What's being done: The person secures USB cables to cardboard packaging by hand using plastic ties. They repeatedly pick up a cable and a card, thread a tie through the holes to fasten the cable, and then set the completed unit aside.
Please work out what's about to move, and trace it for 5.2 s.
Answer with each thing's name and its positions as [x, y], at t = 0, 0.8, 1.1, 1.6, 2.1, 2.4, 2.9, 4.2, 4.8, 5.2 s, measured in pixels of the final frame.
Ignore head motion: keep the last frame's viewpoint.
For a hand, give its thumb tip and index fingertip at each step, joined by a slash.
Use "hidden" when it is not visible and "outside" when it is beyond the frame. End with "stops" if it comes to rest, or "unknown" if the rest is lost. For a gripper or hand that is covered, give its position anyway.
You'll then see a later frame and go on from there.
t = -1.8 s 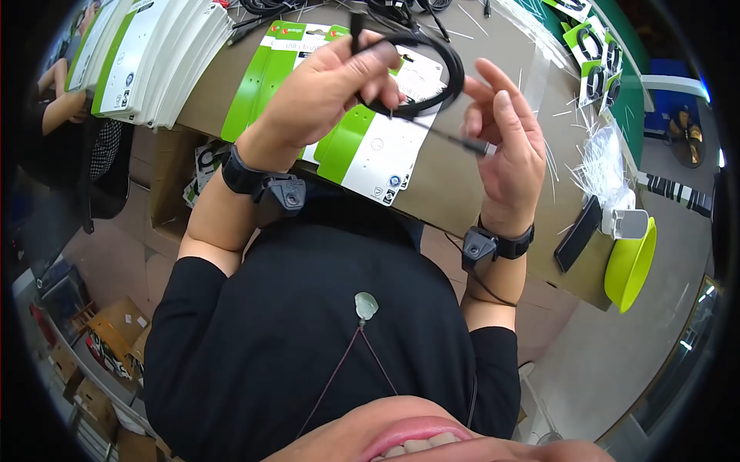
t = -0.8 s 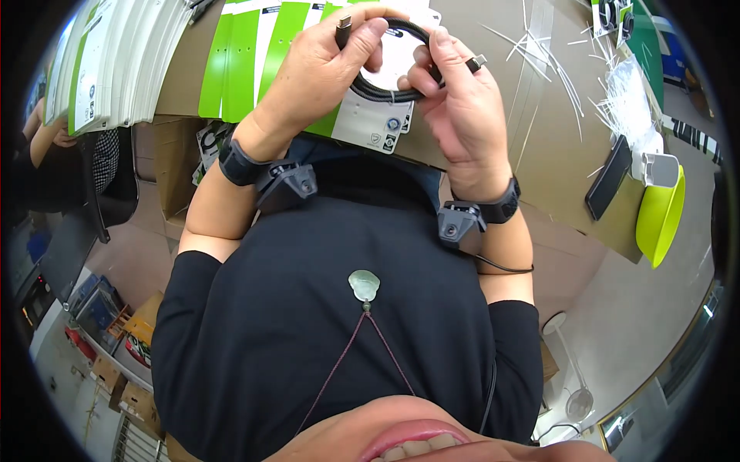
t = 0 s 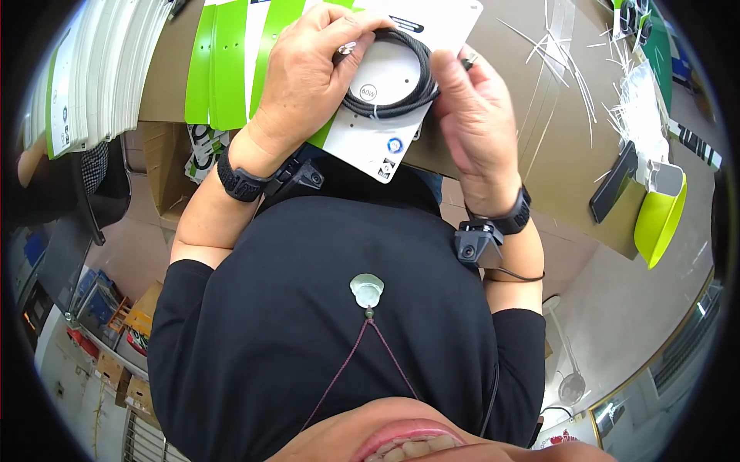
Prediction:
coiled black USB cable: [387, 74] outside outside outside outside outside outside [393, 44] [386, 33] [386, 31]
green and white packaging card: [391, 83] outside outside outside outside outside outside [405, 66] [390, 58] [391, 49]
white plastic zip tie: hidden hidden hidden [588, 69] [602, 46] [506, 4] [493, 3] [460, 51] [408, 51] [410, 47]
left hand: [376, 36]/[392, 24] [387, 33]/outside outside outside outside outside outside [370, 81]/[399, 70] [365, 75]/[388, 58] [364, 63]/[386, 44]
right hand: [431, 56]/[414, 33] outside [606, 78]/[612, 68] [591, 78]/[591, 68] [622, 63]/[624, 56] [550, 45]/[568, 36] [510, 23]/[525, 10] [469, 52]/[456, 29] [448, 82]/[430, 68] [433, 104]/[420, 97]

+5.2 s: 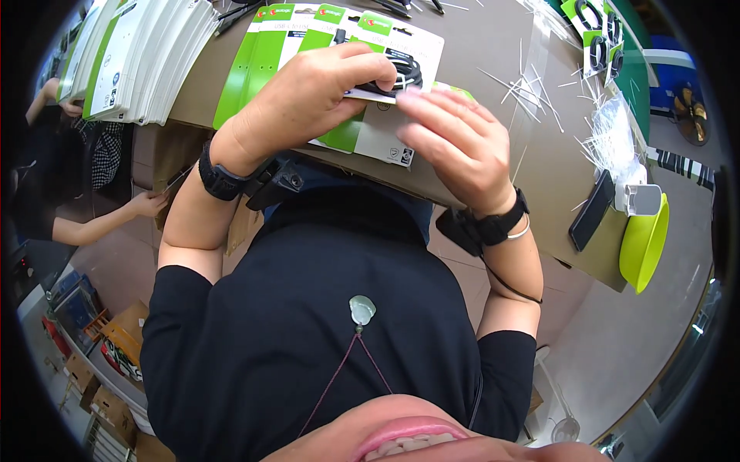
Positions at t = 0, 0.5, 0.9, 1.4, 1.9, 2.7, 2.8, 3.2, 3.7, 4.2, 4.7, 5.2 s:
coiled black USB cable: [388, 72] [393, 85] [358, 68] [321, 53] stops
green and white packaging card: [391, 90] [396, 99] [380, 107] [375, 116] stops
white plastic zip tie: [405, 84] [408, 118] [410, 102] [411, 106] [410, 110] [405, 112] [406, 111] [407, 111] [407, 111] [403, 106] [402, 110] [394, 106]
left hand: [370, 96]/[388, 81] [362, 102]/[379, 81] [411, 69]/[422, 17] [391, 106]/[397, 97] [387, 104]/[391, 97] [386, 103]/[390, 98] [387, 104]/[389, 99] [387, 102]/[391, 95] [389, 104]/[391, 97] [386, 100]/[387, 93] [384, 106]/[382, 98] [387, 111]/[387, 98]
right hand: [421, 130]/[411, 122] [424, 155]/[422, 154] [430, 124]/[433, 114] [428, 107]/[420, 99] [421, 116]/[415, 102] [419, 122]/[414, 110] [419, 123]/[414, 111] [418, 119]/[414, 107] [417, 119]/[414, 108] [410, 113]/[412, 102] [413, 111]/[416, 103] [409, 105]/[412, 97]

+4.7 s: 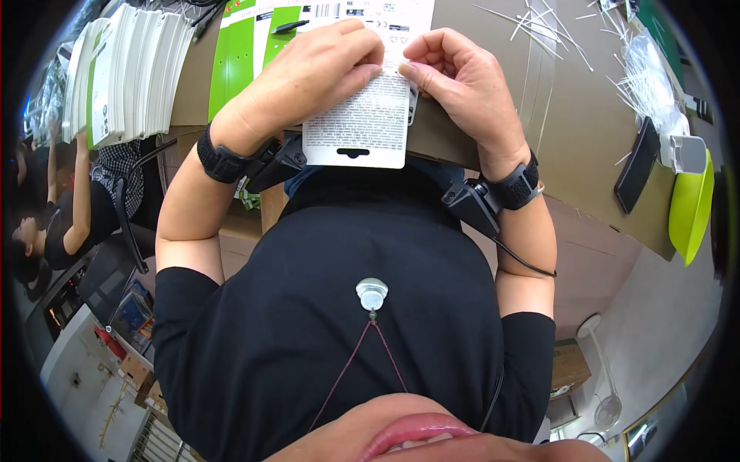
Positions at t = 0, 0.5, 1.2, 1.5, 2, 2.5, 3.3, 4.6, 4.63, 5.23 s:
coiled black USB cable: [289, 27] [288, 27] [312, 27] [301, 31] [369, 56] [383, 62] [378, 79] [362, 103] [364, 101] [328, 45]
green and white packaging card: [360, 83] [361, 82] [385, 67] [387, 60] [370, 64] [384, 71] [389, 88] [367, 108] [368, 106] [366, 38]
white plastic zip tie: [392, 66] [382, 63] [433, 59] [427, 52] [409, 73] [391, 93] [373, 110] hidden hidden [360, 75]
left hand: [370, 66]/[365, 58] [373, 71]/[371, 57] [409, 90]/[418, 66] [391, 75]/[397, 48] [256, 39]/[257, 12] [353, 45]/[350, 25] [350, 59]/[371, 39] [362, 78]/[341, 80] [362, 80]/[342, 82] [296, 27]/[315, 18]
right hand: [405, 65]/[407, 55] [399, 59]/[402, 49] [452, 48]/[451, 44] [446, 80]/[448, 55] [442, 99]/[413, 78] [414, 61]/[420, 36] [413, 56]/[409, 38] [393, 86]/[396, 61] [396, 88]/[398, 63] [536, 24]/[539, 19]

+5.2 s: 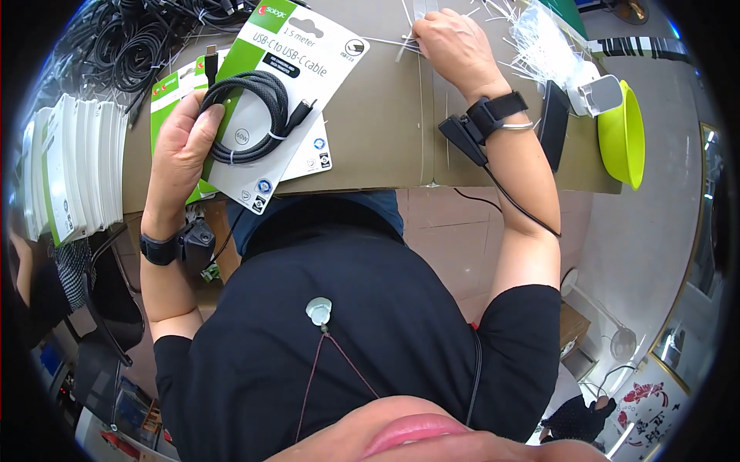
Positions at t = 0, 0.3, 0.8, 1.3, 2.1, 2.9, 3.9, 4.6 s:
coiled black USB cable: [245, 117] [218, 106] hidden hidden hidden [261, 94] [297, 86] [315, 98]
green and white packaging card: [275, 102] [243, 91] [179, 102] [162, 122] [178, 122] [282, 78] [312, 61] [321, 73]
white plastic zip tie: [276, 136] [242, 116] [201, 120] [150, 130] [182, 148] [302, 102] hidden hidden
white plastic zip tie: [412, 38] [416, 29] [409, 0] [286, 70] [292, 65] hidden [320, 72] [308, 91]
left hand: [215, 107]/[230, 93] [193, 106]/[206, 81] [166, 107]/[220, 68] [161, 113]/[226, 71] [165, 113]/[240, 69] [235, 94]/[237, 67] [285, 81]/[286, 66] [304, 100]/[301, 65]
right hand: [423, 38]/[425, 33] [421, 20]/[422, 15] outside [319, 61]/[313, 52] [326, 55]/[319, 49] [363, 59]/[358, 41] [328, 95]/[319, 96] [324, 109]/[325, 113]

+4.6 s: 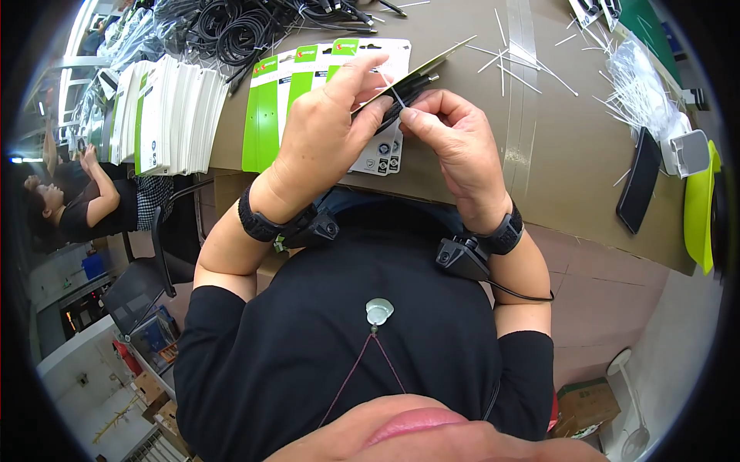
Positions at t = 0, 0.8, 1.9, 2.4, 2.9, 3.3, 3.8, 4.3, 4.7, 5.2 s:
coiled black USB cable: [399, 100] [400, 102] [418, 121] [400, 103] [368, 118] [378, 121] [381, 125] [373, 117] stops
green and white packaging card: [407, 77] [411, 80] [366, 80] [353, 73] [379, 105] [382, 116] [384, 121] [385, 110] stops
white plastic zip tie: hidden hidden hidden hidden [389, 133] [402, 135] [406, 137] hidden hidden hidden
white plastic zip tie: [394, 94] [399, 100] [378, 93] [339, 46] [359, 95] [365, 99] [367, 101] [362, 92] [360, 95] [357, 98]
left hand: [388, 101]/[388, 67] [385, 109]/[393, 80] [374, 131]/[399, 106] [357, 118]/[378, 92] [354, 110]/[351, 80] [367, 123]/[358, 92] [366, 109]/[361, 95] [362, 101]/[358, 87] [360, 106]/[357, 84] [363, 111]/[354, 88]
right hand: [407, 113]/[409, 118] [404, 112]/[407, 117] [392, 86]/[395, 80] [376, 43]/[386, 34] outside [397, 99]/[406, 84] [404, 104]/[408, 90] [378, 125]/[380, 109] [367, 157]/[366, 143] [358, 151]/[368, 88]

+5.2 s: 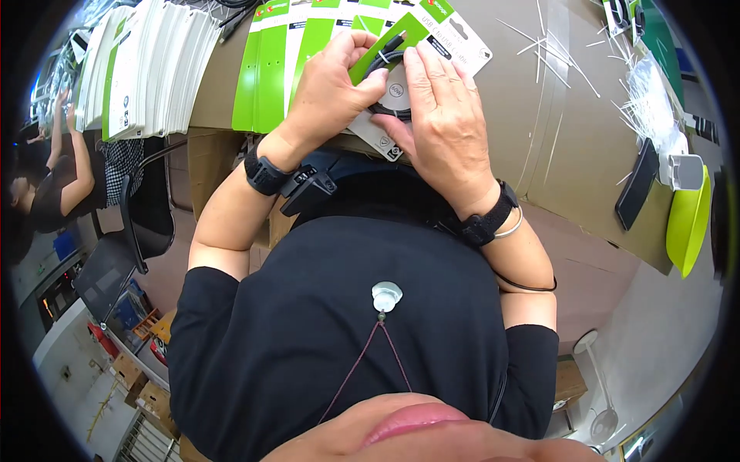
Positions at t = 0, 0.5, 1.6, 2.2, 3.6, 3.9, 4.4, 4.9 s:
coiled black USB cable: [399, 85] [405, 90] [409, 90] [409, 94] [456, 139] [449, 109] [410, 64] [409, 48]
green and white packaging card: [416, 74] [412, 81] [410, 88] [413, 88] [478, 115] [465, 94] [417, 45] [414, 32]
white plastic zip tie: hidden hidden [438, 108] [437, 107] [493, 173] [488, 131] [471, 89] [448, 44]
white plastic zip tie: [383, 57] [388, 63] [399, 63] [392, 68] [433, 99] [419, 73] [375, 45] [362, 34]
left hand: [386, 72]/[376, 45] [391, 78]/[382, 45] [394, 78]/[386, 61] [391, 77]/[386, 62] [410, 117]/[443, 103] [410, 100]/[432, 78] [400, 80]/[404, 36] [375, 58]/[387, 24]
right hand: [378, 115]/[406, 47] [404, 43]/[427, 37] [412, 36]/[420, 38] [431, 71]/[424, 61] [508, 116]/[486, 79] [474, 92]/[465, 60] [396, 89]/[449, 13] [429, 114]/[460, 49]

